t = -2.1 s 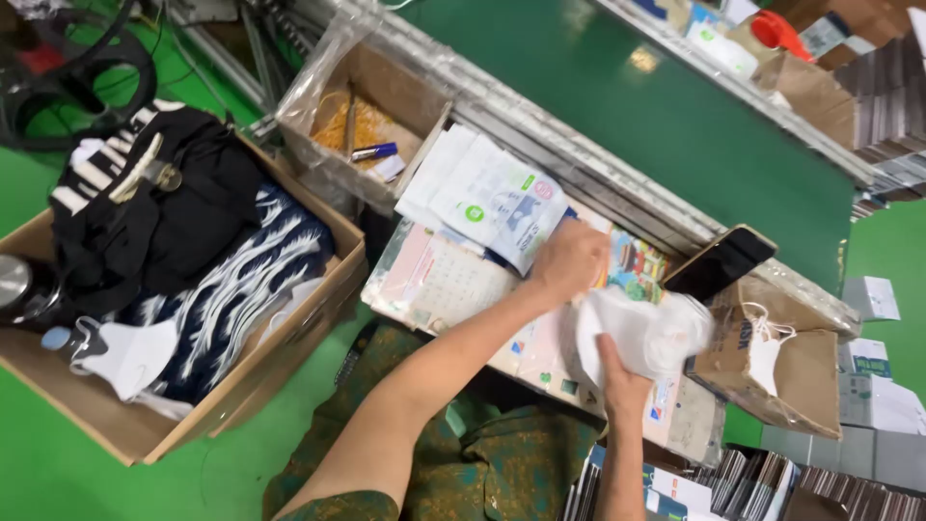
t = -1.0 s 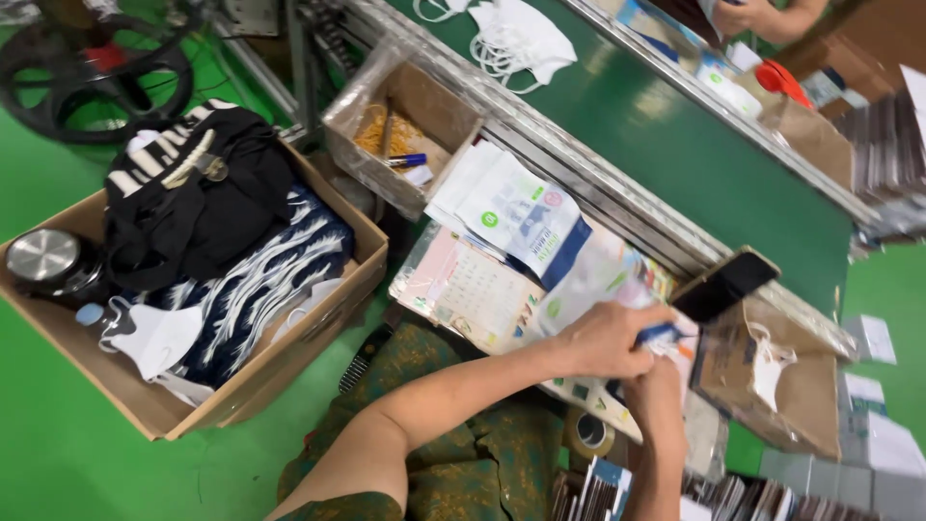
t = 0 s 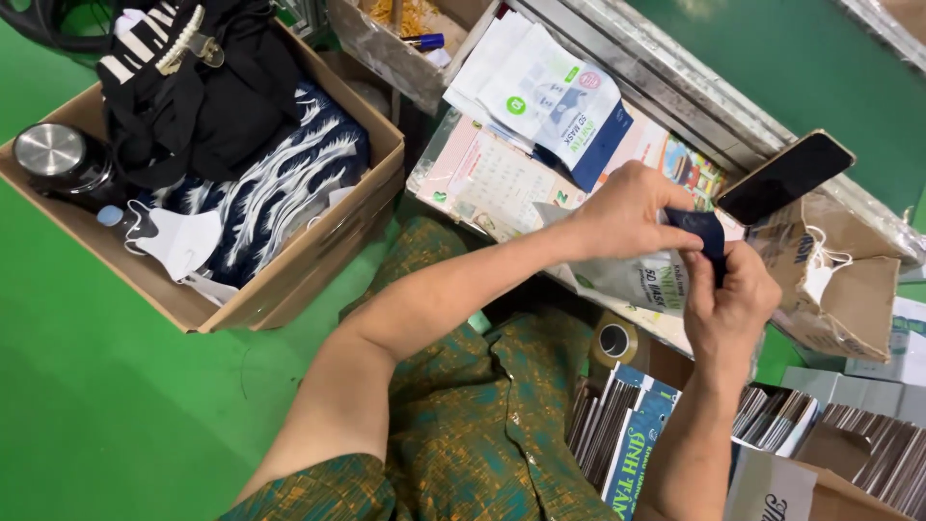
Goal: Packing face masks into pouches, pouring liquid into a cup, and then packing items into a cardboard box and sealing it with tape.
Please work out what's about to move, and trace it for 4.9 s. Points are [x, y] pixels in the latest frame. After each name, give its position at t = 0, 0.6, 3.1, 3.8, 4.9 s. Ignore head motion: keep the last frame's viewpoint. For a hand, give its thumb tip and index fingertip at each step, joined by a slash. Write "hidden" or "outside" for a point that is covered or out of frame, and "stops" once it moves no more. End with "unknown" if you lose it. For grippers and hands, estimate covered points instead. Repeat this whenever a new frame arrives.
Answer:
white and blue mask pouch: [648, 271] [678, 196] [622, 180] stops
clear plastic cup: hidden hidden [293, 50] [432, 130] [264, 102]
left hand: [694, 248]/[694, 227] [594, 150]/[579, 80] outside [365, 189]/[397, 165] [255, 205]/[190, 160]
right hand: [694, 247]/[705, 254] [665, 238]/[758, 207] [479, 186]/[485, 178] [442, 185]/[459, 127] [298, 139]/[252, 39]

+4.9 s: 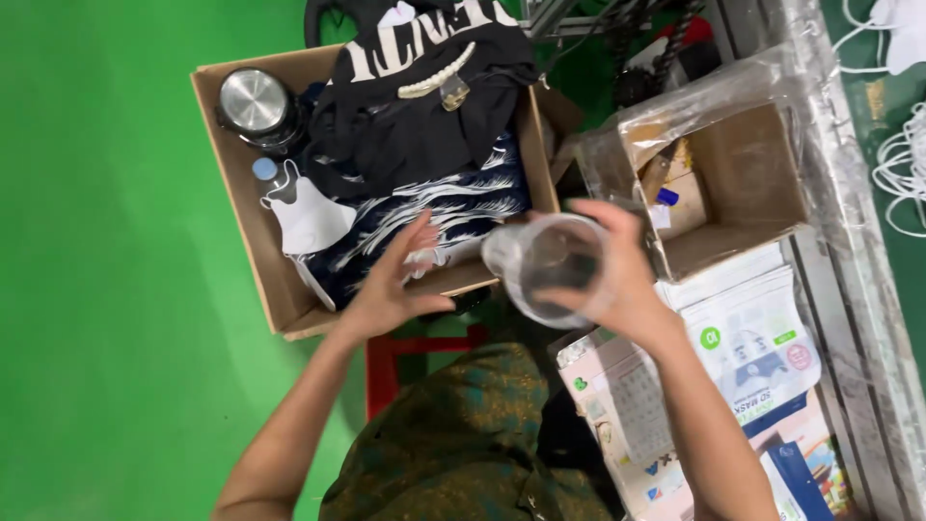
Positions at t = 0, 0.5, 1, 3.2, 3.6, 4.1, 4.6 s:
clear plastic cup: [547, 265] [481, 205] [430, 219] [434, 248] stops
dark metal thermos: [278, 124] [278, 124] [287, 129] hidden [490, 507] outside outside
steel-topped thermos lid: [253, 100] [253, 100] [267, 105] hidden outside outside outside
left hand: [444, 298]/[421, 218] [330, 185]/[299, 177] [322, 124]/[232, 122] unknown
right hand: [539, 297]/[582, 203] [468, 230]/[498, 178] [447, 248]/[483, 176] outside outside outside outside

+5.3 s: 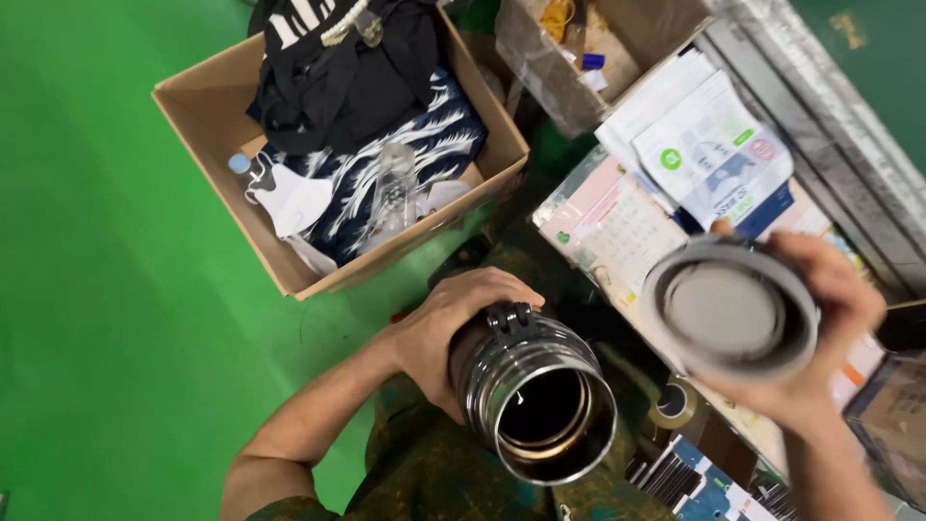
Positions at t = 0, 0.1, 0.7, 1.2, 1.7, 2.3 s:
clear plastic cup: [394, 188] [394, 188] [394, 188] [369, 179] [449, 211] [455, 221]
dark metal thermos: [528, 388] [526, 380] [396, 347] [280, 307] [347, 250] [337, 247]
steel-topped thermos lid: [728, 310] [708, 257] [655, 224] stops
left hand: [486, 425]/[529, 298] [486, 419]/[525, 291] [370, 316]/[369, 270] [272, 324]/[235, 253] [352, 313]/[301, 188] [354, 310]/[329, 179]
right hand: [674, 360]/[758, 288] [658, 293]/[760, 226] [521, 239]/[522, 196] [391, 196]/[361, 165] [440, 250]/[453, 160] [445, 261]/[458, 176]

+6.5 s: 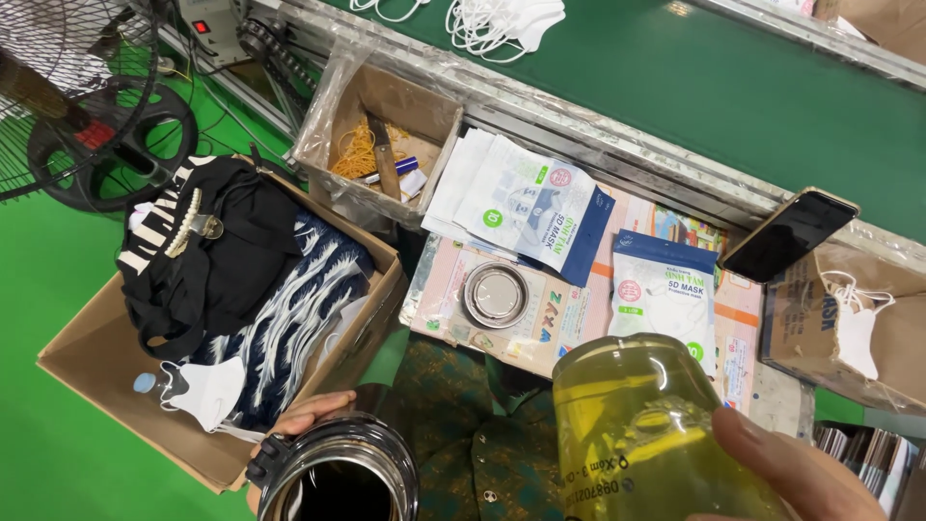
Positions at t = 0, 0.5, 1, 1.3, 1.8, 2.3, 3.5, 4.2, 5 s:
clear plastic cup: hidden hidden [620, 438] [638, 358] [608, 326] [590, 322] [376, 169] [384, 181] [385, 185]
dark metal thermos: hidden hidden [341, 454] [370, 462] [416, 451] [431, 445] [312, 367] [324, 376] [327, 385]

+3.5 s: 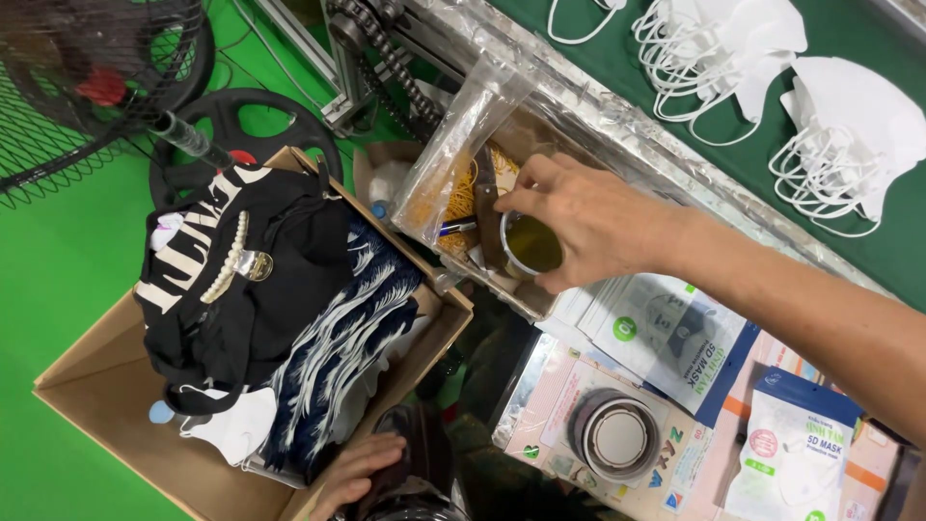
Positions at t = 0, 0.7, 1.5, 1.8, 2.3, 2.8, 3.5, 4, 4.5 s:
clear plastic cup: [530, 240] [528, 245] [528, 248] [528, 242] [546, 246] [552, 259] stops
dark metal thermos: [412, 478] [413, 471] [409, 470] [411, 472] [433, 503] outside outside outside outside
steel-topped thermos lid: [616, 436] [616, 436] [616, 436] [616, 436] [616, 436] [625, 437] outside outside outside
left hand: [351, 517]/[368, 470] [341, 493]/[363, 457] [347, 492]/[357, 462] [347, 498]/[360, 460] [368, 513]/[389, 469] outside/[449, 516] outside/[473, 505] outside outside/[519, 502]
right hand: [547, 277]/[500, 202] [548, 291]/[505, 225] [542, 294]/[505, 224] [544, 288]/[504, 224] [549, 304]/[513, 198] [631, 488]/[585, 431] outside outside outside

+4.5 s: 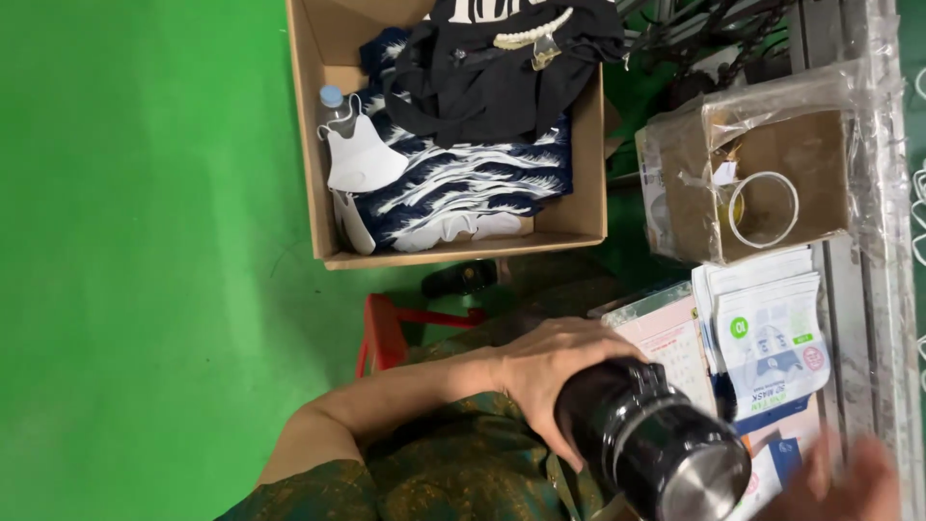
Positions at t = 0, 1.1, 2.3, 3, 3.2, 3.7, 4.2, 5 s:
dark metal thermos: [619, 417] [550, 312] [564, 295] [596, 343] [567, 309] [530, 253] [382, 18] outside
steel-topped thermos lid: [697, 478] [648, 317] [658, 285] [691, 352] [665, 274] [545, 144] outside outside
left hand: [580, 461]/[641, 352] [558, 371]/[551, 233] [570, 358]/[558, 219] [581, 444]/[609, 275] [562, 426]/[577, 235] [512, 347]/outside [398, 6]/outside outside
right hand: outside/[663, 478] [616, 490]/[785, 347] [625, 455]/[795, 321] [591, 458]/[659, 310] [535, 383]/[571, 293] [431, 285]/[543, 155] [475, 355]/[475, 289] [490, 385]/[538, 330]

